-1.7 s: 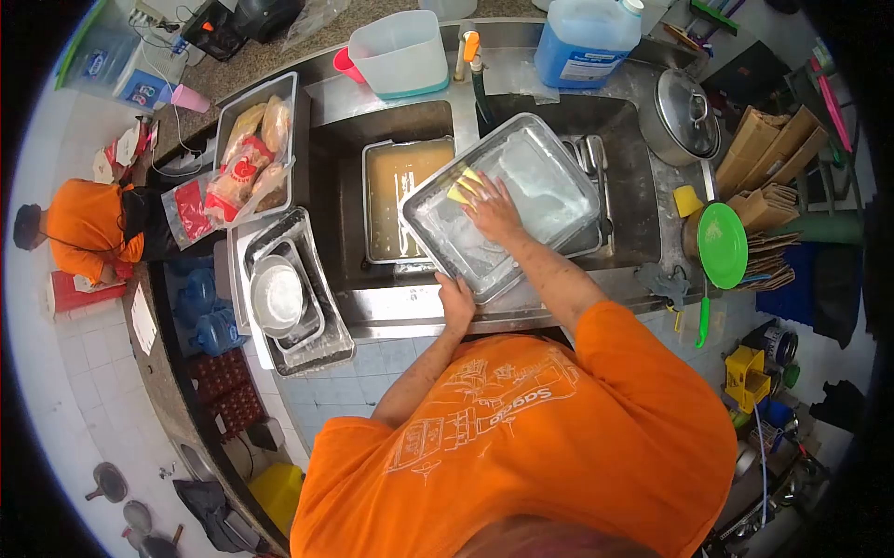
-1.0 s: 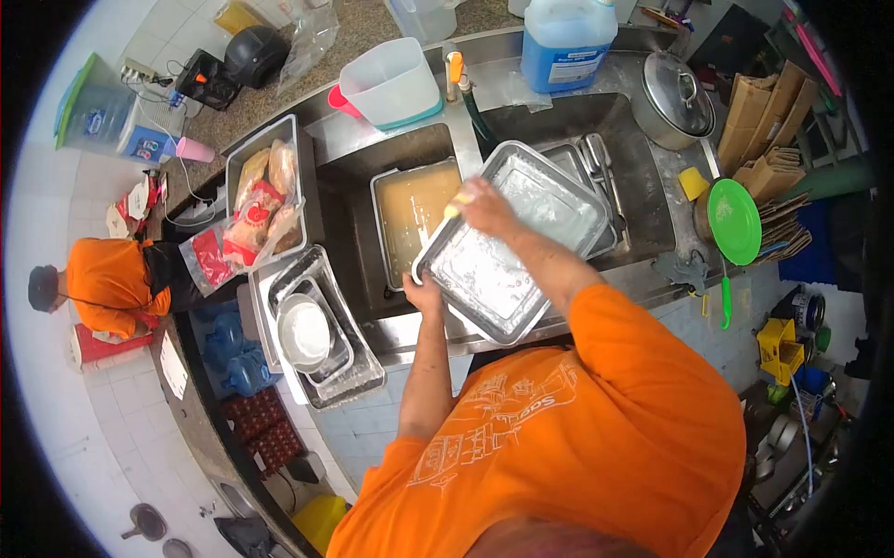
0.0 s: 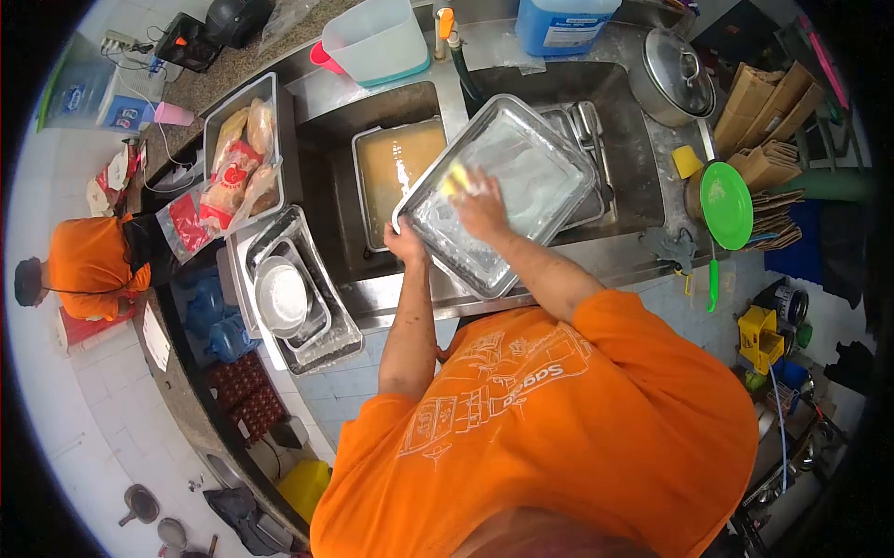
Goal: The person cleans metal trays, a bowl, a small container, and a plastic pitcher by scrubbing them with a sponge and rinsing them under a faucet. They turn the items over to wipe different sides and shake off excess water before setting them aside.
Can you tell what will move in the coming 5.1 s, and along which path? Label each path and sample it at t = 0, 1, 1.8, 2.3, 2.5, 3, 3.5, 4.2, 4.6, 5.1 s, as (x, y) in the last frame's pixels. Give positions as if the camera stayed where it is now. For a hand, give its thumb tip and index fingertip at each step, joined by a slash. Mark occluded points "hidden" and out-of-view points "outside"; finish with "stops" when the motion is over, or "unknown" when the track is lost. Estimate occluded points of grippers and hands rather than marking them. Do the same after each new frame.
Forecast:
yellow sponge: (455, 181) (558, 185) (682, 83) (635, 110) (633, 123) (665, 70) (687, 43) (665, 38) (642, 66) (631, 108)
large rectangular metal tray: (496, 195) (494, 174) (634, 137) (642, 133) (648, 138) (613, 144) (619, 148) (606, 141) (625, 184) (632, 187)
left hand: (404, 218)/(405, 221) (403, 182)/(399, 185) (593, 146)/(577, 147) (619, 139)/(608, 141) (617, 137)/(608, 139) (578, 157)/(561, 158) (579, 196)/(566, 204) (571, 240)/(553, 248) (568, 184)/(549, 198) (598, 169)/(582, 177)
right hand: (457, 203)/(453, 179) (568, 201)/(569, 188) (673, 108)/(690, 83) (640, 122)/(639, 113) (630, 129)/(637, 122) (667, 104)/(668, 78) (700, 71)/(697, 49) (676, 48)/(656, 32) (650, 69)/(628, 53) (634, 140)/(627, 135)

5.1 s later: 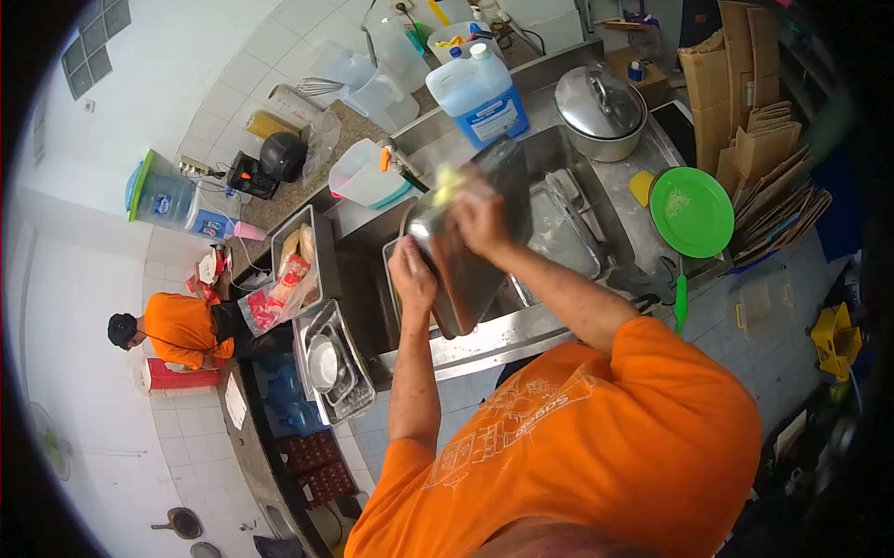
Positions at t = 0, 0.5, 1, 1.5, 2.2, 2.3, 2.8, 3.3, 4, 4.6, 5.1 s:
yellow sponge: (447, 184) (460, 196) (500, 144) (452, 142) (498, 149) (469, 180) (499, 136) (463, 179) (497, 178) (417, 324) (412, 277)
large rectangular metal tray: (465, 240) (459, 249) (449, 251) (479, 238) (468, 237) (466, 232) (468, 234) (475, 230) (449, 190) (362, 320) (386, 316)
left hand: (407, 239)/(420, 247) (408, 251)/(415, 262) (379, 282)/(391, 289) (435, 254)/(436, 263) (417, 222)/(427, 232) (422, 218)/(430, 231) (393, 260)/(414, 266) (395, 235)/(409, 251) (413, 276)/(415, 293) (399, 401)/(378, 395) (364, 402)/(365, 399)
right hand: (457, 205)/(457, 203) (469, 203)/(463, 188) (505, 155)/(501, 149) (444, 133)/(454, 137) (493, 141)/(499, 141) (465, 182)/(473, 180) (509, 134)/(502, 132) (465, 184)/(468, 177) (489, 183)/(487, 175) (397, 320)/(397, 307) (416, 300)/(418, 293)

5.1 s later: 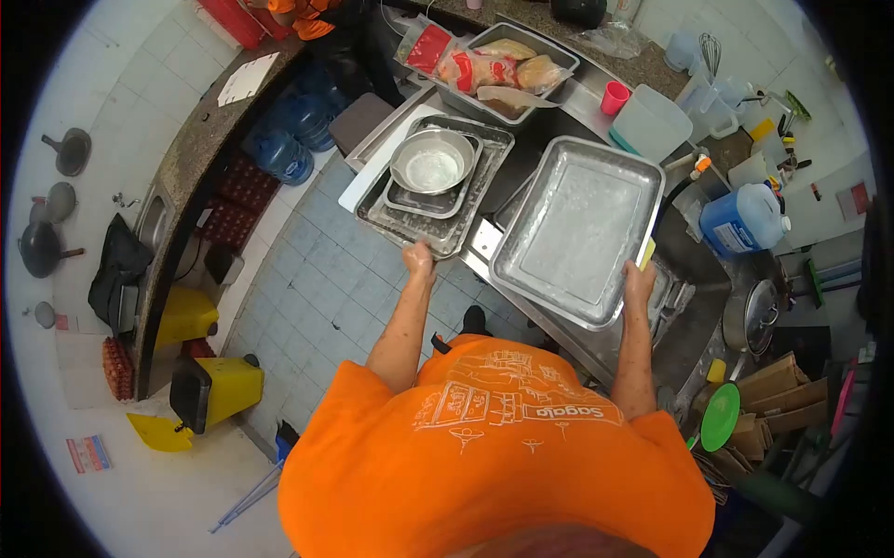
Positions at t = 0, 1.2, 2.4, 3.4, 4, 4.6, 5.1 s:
yellow sponge: (647, 252) (555, 236) (633, 352) (719, 345) (775, 417) (768, 217) (719, 150)
large rectangular metal tray: (578, 232) (442, 190) hidden hidden hidden hidden hidden
large rectangular metal tray: (640, 310) (640, 310) (619, 297) (686, 326) (754, 313) (621, 266) (598, 264)
left hand: (427, 242)/(427, 239) (415, 228)/(419, 243) (532, 312)/(526, 319) (599, 284)/(592, 287) (718, 258)/(723, 223) (583, 230)/(579, 227) (547, 248)/(541, 247)
right hand: (627, 266)/(629, 262) (554, 227)/(557, 232) (632, 351)/(633, 356) (714, 343)/(718, 342) (774, 402)/(777, 405) (770, 217)/(772, 209) (638, 117)/(635, 113)

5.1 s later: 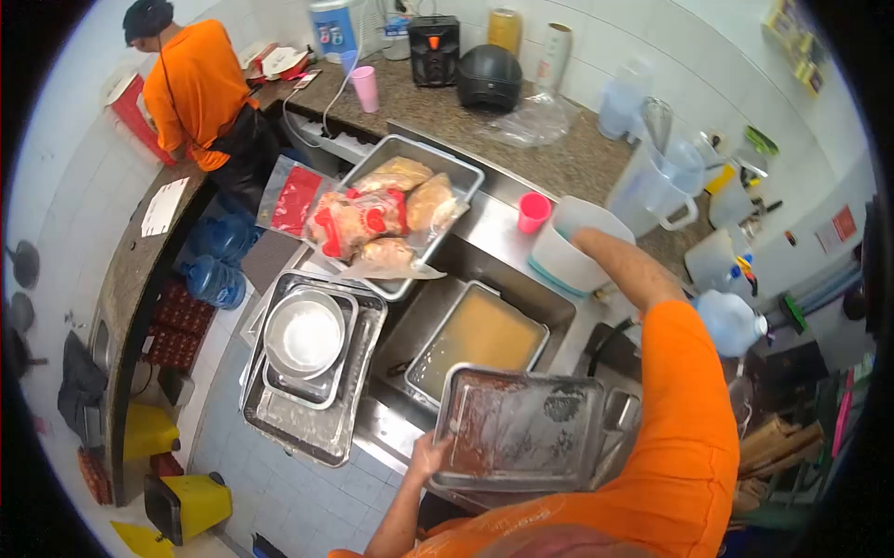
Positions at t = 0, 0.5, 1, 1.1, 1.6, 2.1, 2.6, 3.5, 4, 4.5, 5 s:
yellow sponge: (670, 299) (596, 228) (556, 398) (556, 406) (582, 377) (569, 357) (578, 373) (507, 436) (503, 446) (596, 457) (547, 426)
large rectangular metal tray: (520, 430) (526, 426) (558, 439) (557, 439) (570, 433) (565, 425) (560, 425) (563, 426) (563, 425) (564, 431) (565, 438)
left hand: (449, 436)/(446, 429) (461, 436)/(453, 418) (500, 451)/(495, 422) (493, 449)/(490, 420) (497, 443)/(498, 420) (486, 439)/(478, 417) (483, 419)/(473, 406) (496, 394)/(487, 385) (500, 401)/(488, 391) (497, 404)/(488, 398) (494, 427)/(484, 412)
right hand: (562, 241)/(559, 233) (596, 234)/(599, 221) (546, 406)/(560, 393) (558, 413)/(565, 399) (567, 375)/(575, 374) (560, 373)/(561, 360) (569, 388)/(583, 376) (514, 449)/(500, 435) (494, 462)/(510, 452) (570, 463)/(595, 449) (536, 434)/(560, 415)

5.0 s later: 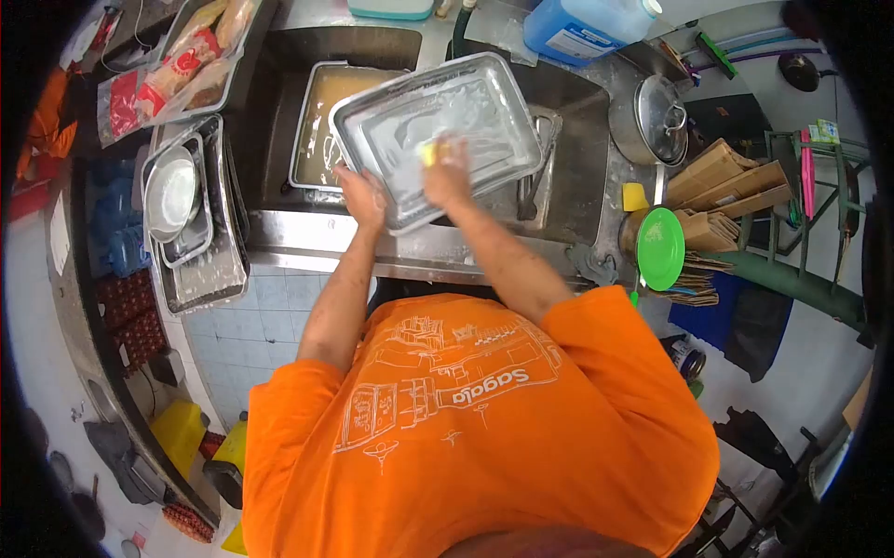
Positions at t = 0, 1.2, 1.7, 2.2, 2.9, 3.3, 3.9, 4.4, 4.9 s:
yellow sponge: (433, 152) (415, 209) (494, 190) (417, 112) (386, 150) (392, 162) (445, 161) (435, 123) (389, 108)
large rectangular metal tray: (436, 139) (461, 159) (450, 187) (459, 153) (456, 154) (457, 158) (454, 157) (452, 162) (459, 173)
left hand: (366, 168)/(346, 156) (366, 156)/(343, 142) (368, 158)/(360, 160) (385, 141)/(377, 144) (369, 134)/(367, 143) (373, 139)/(366, 143) (371, 149)/(363, 147) (370, 157)/(363, 154) (378, 162)/(371, 155)
right hand: (426, 165)/(442, 135) (416, 226)/(410, 195) (493, 199)/(499, 181) (411, 123)/(414, 111) (390, 170)/(384, 159) (397, 182)/(391, 176) (453, 178)/(448, 164) (432, 135)/(422, 120) (398, 122)/(397, 101)

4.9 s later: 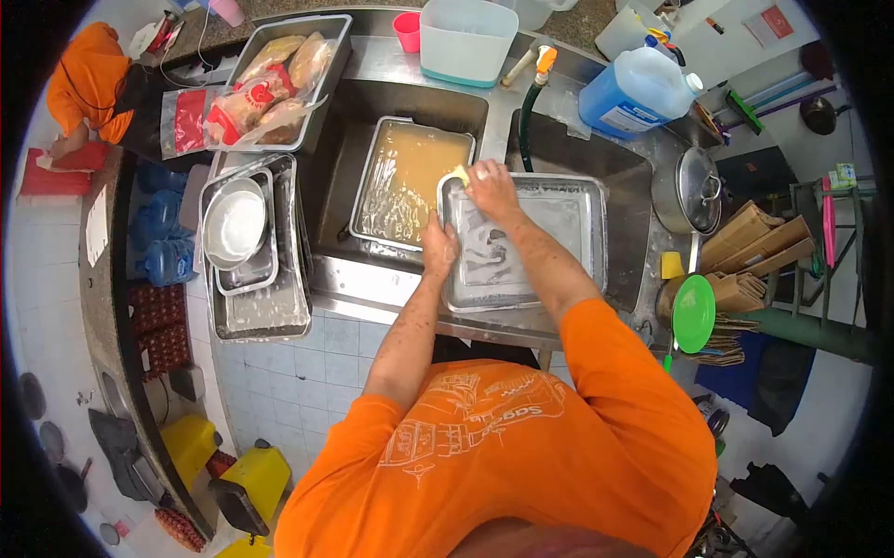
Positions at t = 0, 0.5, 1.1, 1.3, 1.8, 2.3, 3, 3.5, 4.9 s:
yellow sponge: (461, 174) (584, 174) (568, 141) (551, 149) (523, 163) (533, 171) (553, 187) (497, 262) (457, 269)
large rectangular metal tray: (522, 243) (524, 242) (516, 230) (512, 229) (469, 242) (463, 252) (479, 229) (499, 229) (520, 230)
left hand: (448, 225)/(441, 219) (446, 224)/(439, 215) (439, 226)/(429, 216) (436, 233)/(427, 222) (392, 260)/(382, 250) (391, 274)/(376, 271) (412, 259)/(406, 249) (424, 230)/(424, 233) (449, 221)/(440, 214)
right hand: (469, 190)/(469, 169) (585, 187)/(591, 177) (590, 215)/(615, 190) (563, 152)/(577, 127) (545, 194)/(548, 184) (520, 193)/(519, 185) (560, 204)/(558, 176) (498, 275)/(503, 246) (459, 282)/(463, 270)

